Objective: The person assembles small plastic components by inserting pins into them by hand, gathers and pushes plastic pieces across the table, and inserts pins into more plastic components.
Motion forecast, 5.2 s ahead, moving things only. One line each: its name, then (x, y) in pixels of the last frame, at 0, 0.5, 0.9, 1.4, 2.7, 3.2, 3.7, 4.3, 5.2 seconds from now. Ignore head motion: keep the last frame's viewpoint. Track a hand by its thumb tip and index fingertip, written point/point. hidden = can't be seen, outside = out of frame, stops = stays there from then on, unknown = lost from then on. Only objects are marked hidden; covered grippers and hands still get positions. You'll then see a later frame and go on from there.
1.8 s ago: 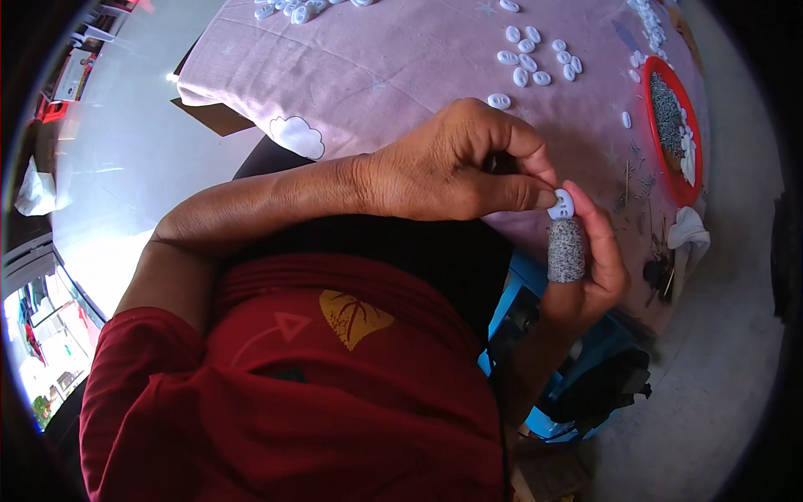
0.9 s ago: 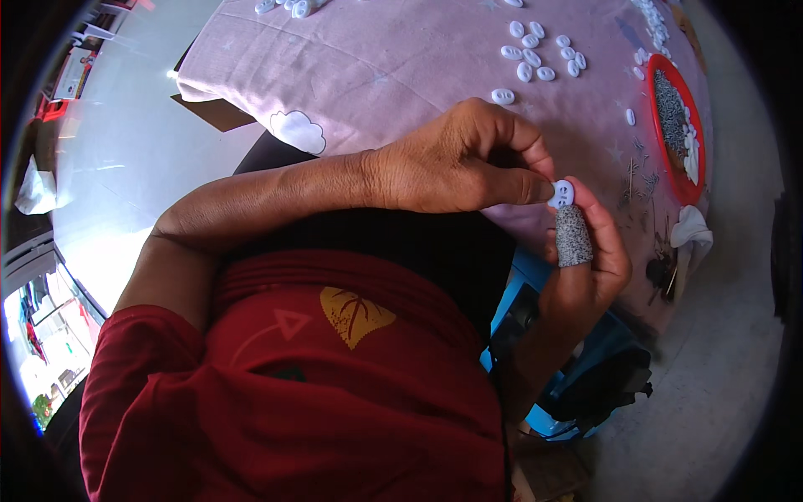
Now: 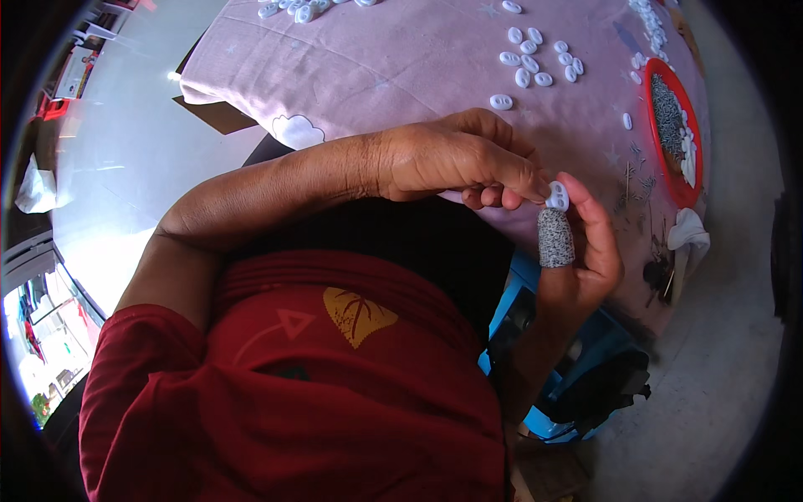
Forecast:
white oval plastic cord lock: (557, 197) (559, 201) (532, 99) hidden hidden hidden hidden hidden hidden
small group of white oval plastic pieces: (536, 58) (536, 58) (536, 58) (536, 58) (536, 58) (523, 41) (559, 66) hidden hidden
left hand: (546, 191)/(529, 200) (540, 204)/(543, 201) (518, 94)/(517, 99) outside (523, 69)/outside (542, 162)/(574, 104) (545, 94)/(578, 27) outside outside
right hand: (553, 216)/(569, 176) (550, 219)/(572, 180) (575, 212)/(584, 182) (563, 207)/(568, 180) (540, 190)/(558, 146) (541, 194)/(561, 159) (546, 193)/(560, 166) (551, 194)/(561, 167) (544, 200)/(550, 179)

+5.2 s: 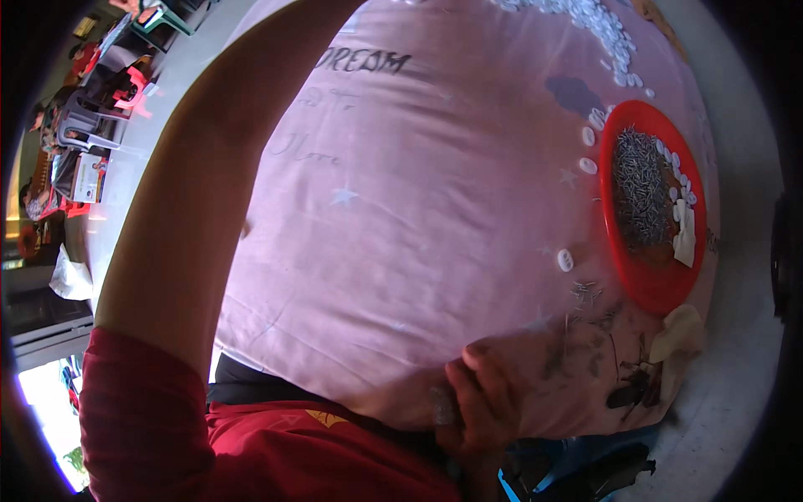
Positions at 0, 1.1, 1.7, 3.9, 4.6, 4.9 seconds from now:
handful of white oval plastic shells: hidden (516, 157) (463, 238) stops
handful of small white plastic inserts: (280, 60) (280, 60) (280, 60) (468, 196) (375, 316) (345, 329)
left hand: outside (524, 174)/(535, 125) (474, 169)/(506, 142) (420, 110)/(432, 72) (403, 296)/(436, 275) (387, 268)/(414, 245)
right hand: (448, 391)/(457, 367) (471, 383)/(474, 358) (481, 373)/(483, 351) (470, 382)/(467, 362) (481, 379)/(481, 359) (468, 371)/(461, 336)

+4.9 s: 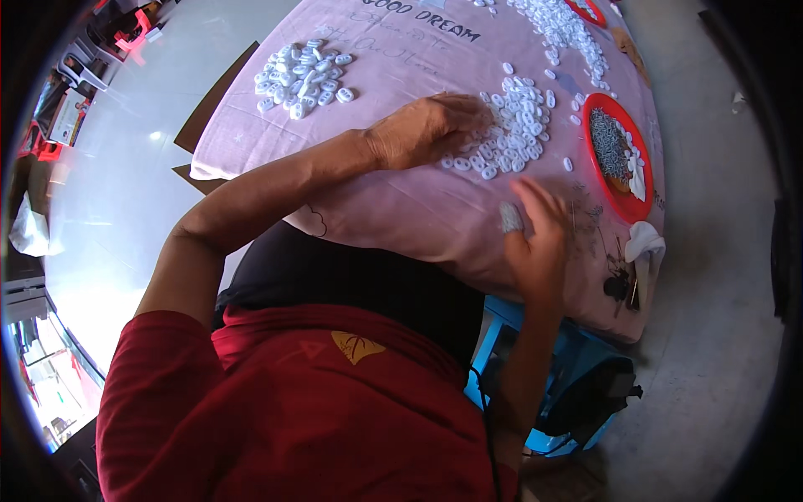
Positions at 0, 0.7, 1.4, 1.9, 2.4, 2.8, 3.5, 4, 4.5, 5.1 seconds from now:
handful of small white plastic inserts: (479, 136) (478, 119) (457, 126) stops
small white plastic insert: hidden hidden hidden hidden hidden hidden (492, 151) (481, 191) (482, 198) (483, 197)
left hand: (467, 141)/(493, 124) (459, 153)/(470, 141) (459, 138)/(468, 125) (440, 141)/(448, 126) (468, 173)/(479, 163) (487, 155)/(492, 146) (491, 160)/(492, 159) (479, 184)/(487, 185) (476, 192)/(485, 191) (476, 191)/(487, 190)
right hand: (522, 217)/(518, 187) (578, 250)/(581, 230) (558, 241)/(558, 225) (557, 237)/(559, 226) (555, 234)/(559, 220) (527, 229)/(530, 211) (537, 232)/(536, 212) (542, 233)/(542, 217) (573, 240)/(574, 223) (571, 266)/(571, 247)

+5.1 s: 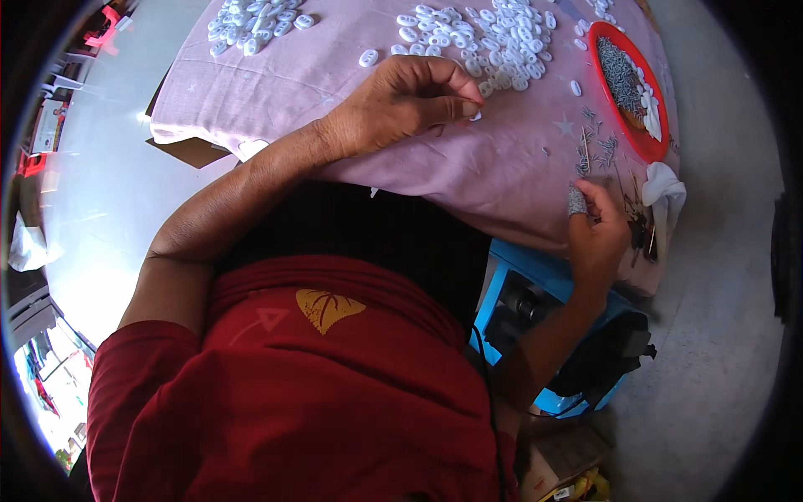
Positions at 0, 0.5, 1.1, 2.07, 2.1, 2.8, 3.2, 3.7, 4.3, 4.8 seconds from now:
small white plastic insert: (476, 115) (477, 112) (499, 118) (504, 153) (503, 153) (496, 163) (489, 161) stops
small metal pin: hidden hidden hidden (508, 166) (507, 166) (498, 173) (491, 171) (487, 171) (488, 167) (491, 166)
left hand: (467, 108)/(480, 107) (465, 110)/(480, 106) (487, 118)/(493, 113) (491, 152)/(501, 148) (490, 152)/(499, 148) (485, 164)/(490, 160) (479, 167)/(486, 160) stops
right hand: (584, 204)/(584, 182) (587, 198)/(583, 173) (570, 192)/(572, 169) (515, 191)/(520, 166) (514, 191)/(521, 166) (506, 191)/(516, 176) (502, 186)/(507, 170) (500, 184)/(505, 161) (499, 182)/(503, 168) (495, 177)/(499, 169)

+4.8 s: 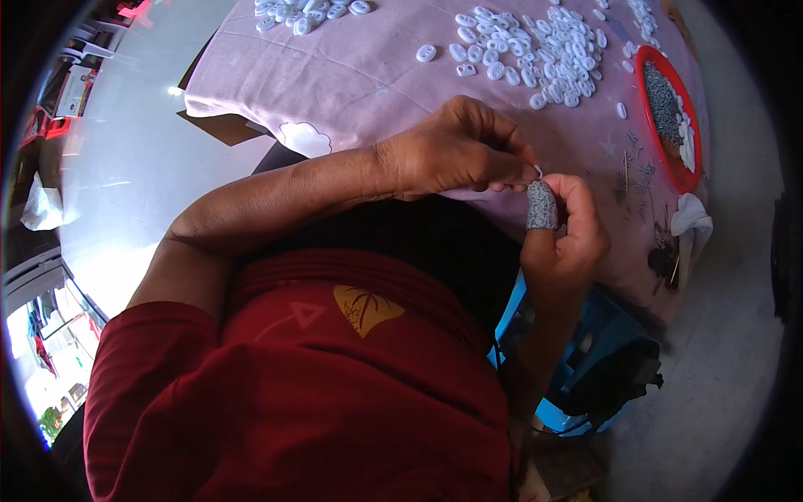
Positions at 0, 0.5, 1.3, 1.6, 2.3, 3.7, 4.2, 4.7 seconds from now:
small white plastic insert: (537, 171) (540, 161) (532, 143) (528, 133) (535, 142) (536, 146) (538, 148) (537, 153)
small metal pin: (540, 179) (534, 174) (532, 155) (534, 146) (538, 153) (539, 157) (542, 162) (539, 165)
white oval plastic shell: hidden hidden hidden hidden (553, 162) (552, 169) (558, 177) (544, 178)
left hand: (527, 173)/(535, 170) (531, 161)/(534, 162) (525, 143)/(528, 152) (523, 134)/(529, 138) (523, 142)/(534, 142) (528, 149)/(532, 150) (527, 152)/(532, 151) (527, 155)/(533, 155)
right hand: (543, 191)/(546, 183) (549, 191)/(555, 178) (556, 160)/(554, 145) (551, 130)/(549, 100) (560, 183)/(555, 153) (549, 189)/(555, 167) (560, 197)/(566, 172) (542, 198)/(559, 171)

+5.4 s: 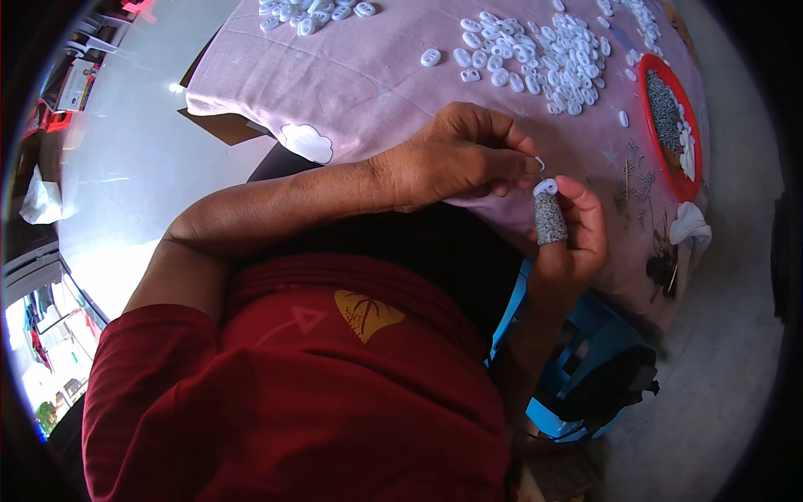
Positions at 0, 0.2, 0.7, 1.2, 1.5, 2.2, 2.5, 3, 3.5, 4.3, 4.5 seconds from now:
small white plastic insert: (540, 163) (538, 164) (537, 166) (539, 167) (539, 172) (543, 172) (543, 174) (542, 177) (541, 167) (546, 178) (546, 180)
small metal pin: (538, 176) (538, 177) (537, 179) (541, 180) (541, 183) (539, 185) (540, 186) (538, 190) (545, 181) (546, 190) (547, 192)
white oval plastic shell: (546, 187) (546, 187) (545, 189) (549, 191) (547, 192) (548, 193) (548, 195) (550, 199) (575, 201) (557, 198) (557, 199)
left hand: (530, 169)/(535, 168) (529, 171)/(535, 170) (531, 171)/(534, 173) (531, 173)/(537, 175) (532, 179)/(536, 177) (532, 174)/(539, 175) (533, 175)/(539, 176) (535, 181)/(539, 182) (536, 177)/(538, 178) (542, 186)/(541, 185) (541, 189)/(540, 186)
right hand: (545, 209)/(559, 180) (546, 209)/(559, 180) (544, 212)/(557, 181) (547, 212)/(561, 184) (544, 213)/(560, 185) (546, 213)/(562, 184) (547, 214)/(561, 185) (555, 217)/(566, 189) (575, 219)/(587, 193) (561, 218)/(571, 191) (560, 220)/(572, 192)

